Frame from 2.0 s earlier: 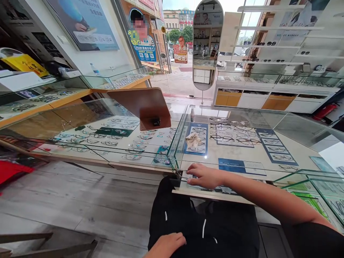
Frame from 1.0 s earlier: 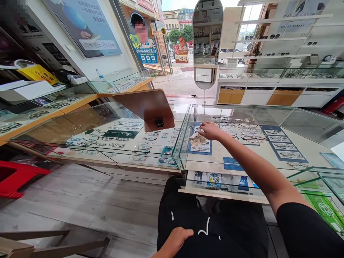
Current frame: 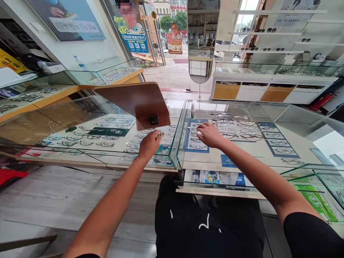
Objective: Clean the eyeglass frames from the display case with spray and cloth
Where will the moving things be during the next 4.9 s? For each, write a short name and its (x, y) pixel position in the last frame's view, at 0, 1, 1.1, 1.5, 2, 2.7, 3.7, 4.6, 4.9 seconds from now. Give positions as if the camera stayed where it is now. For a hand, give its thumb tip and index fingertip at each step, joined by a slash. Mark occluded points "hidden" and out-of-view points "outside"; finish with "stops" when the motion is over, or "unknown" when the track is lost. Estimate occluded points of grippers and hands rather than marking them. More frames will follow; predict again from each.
beige cleaning cloth: (161, 134) (146, 139) (146, 140) (147, 142) (146, 140) (146, 140) (149, 139) (148, 143) (148, 143)
small white spray bottle: (193, 110) (185, 109) (181, 109) (174, 114) stops
brown round eyeglasses: hidden hidden hidden hidden (242, 135) hidden (263, 146) (219, 146) (215, 148)
left hand: (159, 136)/(161, 133) (144, 137)/(144, 142) (145, 137)/(145, 142) (146, 137)/(146, 144) (146, 137)/(144, 142) (147, 136)/(146, 140) (152, 137)/(150, 138) (212, 147)/(209, 148) (214, 148)/(212, 149)
right hand: (197, 135)/(196, 133) (182, 115)/(184, 115) (179, 116)/(181, 116) (176, 119)/(178, 115) (246, 132)/(256, 145) unknown

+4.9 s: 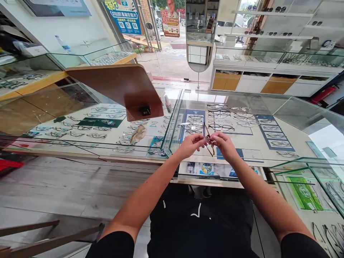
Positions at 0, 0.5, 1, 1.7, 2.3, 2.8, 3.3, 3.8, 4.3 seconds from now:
small white spray bottle: (168, 104) (168, 104) (168, 104) (168, 104) (168, 104) (167, 102) (174, 129) (181, 151) (201, 158)
brown round eyeglasses: (209, 140) (207, 143) (213, 143) (231, 133) (276, 149) (300, 182) (249, 155) (212, 155) (208, 159)
left hand: (208, 141)/(206, 142) (205, 143)/(202, 145) (187, 130)/(187, 135) (196, 134)/(197, 138) (173, 112)/(167, 106) (175, 104)/(170, 99) (173, 123)/(181, 130) (175, 133)/(185, 155) (201, 144)/(194, 157)
right hand: (213, 136)/(212, 140) (209, 141)/(209, 145) (215, 144)/(215, 145) (230, 134)/(228, 136) (277, 154)/(271, 154) (304, 183)/(294, 181) (248, 158)/(248, 154) (214, 159)/(215, 159) (209, 163)/(210, 163)

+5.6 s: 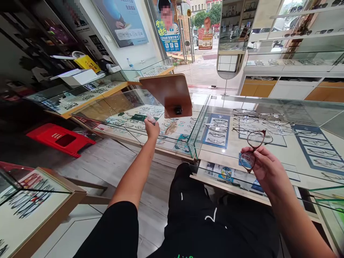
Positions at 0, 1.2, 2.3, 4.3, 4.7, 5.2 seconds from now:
beige cleaning cloth: (171, 129) (172, 132) (206, 150) (231, 150) stops
brown round eyeglasses: (253, 150) (253, 152) (233, 157) (226, 158) stops
left hand: (157, 123)/(149, 117) (173, 121)/(170, 124) (210, 133)/(199, 139) (229, 142)/(225, 147) (229, 152)/(225, 149) (227, 144)/(223, 150)
right hand: (254, 151)/(254, 153) (253, 153)/(254, 156) (234, 160)/(235, 160) (223, 157)/(220, 156) (228, 157)/(224, 159) (226, 159)/(221, 159)

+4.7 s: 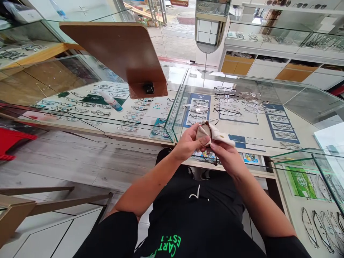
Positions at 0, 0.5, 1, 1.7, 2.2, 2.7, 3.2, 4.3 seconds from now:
beige cleaning cloth: (212, 135) (213, 138) (202, 140) (214, 152) (211, 148) (207, 148) (210, 149) (212, 148)
brown round eyeglasses: (210, 144) (208, 146) (233, 137) (219, 136) (217, 133) (216, 132) (218, 133) (219, 131)
left hand: (212, 138)/(207, 134) (209, 129)/(205, 135) (199, 132)/(201, 143) (220, 146)/(218, 147) (217, 138)/(217, 135) (211, 136)/(213, 137) (212, 137)/(216, 137) (220, 143)/(218, 137)
right hand: (210, 143)/(206, 145) (208, 146)/(204, 145) (236, 139)/(231, 141) (222, 136)/(216, 135) (219, 134)/(213, 133) (216, 135)/(214, 136) (218, 136)/(216, 138) (221, 134)/(218, 138)

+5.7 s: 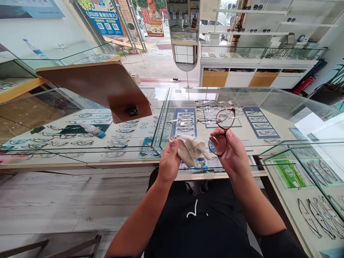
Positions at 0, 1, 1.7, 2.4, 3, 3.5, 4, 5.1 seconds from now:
beige cleaning cloth: (190, 149) (183, 159) (180, 156) (169, 148) (172, 147) (172, 147) (173, 144) (174, 130)
brown round eyeglasses: (223, 131) (218, 133) (206, 156) (194, 137) (196, 135) (196, 135) (196, 134) (200, 116)
left hand: (176, 140)/(183, 140) (181, 147)/(183, 158) (202, 160)/(194, 136) (190, 143)/(173, 131) (194, 141)/(175, 129) (194, 141)/(174, 129) (193, 137)/(176, 126) (199, 125)/(176, 111)
right hand: (226, 131)/(222, 136) (220, 132)/(217, 137) (205, 154)/(208, 159) (209, 144)/(216, 133) (204, 144)/(218, 129) (204, 144)/(218, 129) (205, 142)/(217, 127) (210, 128)/(224, 109)

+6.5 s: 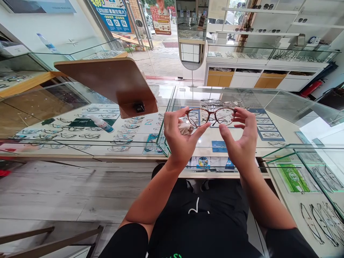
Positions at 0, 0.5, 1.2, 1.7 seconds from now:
beige cleaning cloth: (185, 128) (188, 127) (187, 135) (189, 141)
brown round eyeglasses: (211, 115) (212, 115) (209, 125) (209, 134)
left hand: (211, 125)/(189, 110) (211, 123)/(190, 111) (205, 131)/(188, 116) (207, 140)/(192, 125)
right hand: (220, 126)/(233, 109) (222, 125)/(232, 109) (220, 136)/(234, 121) (234, 135)/(230, 134)

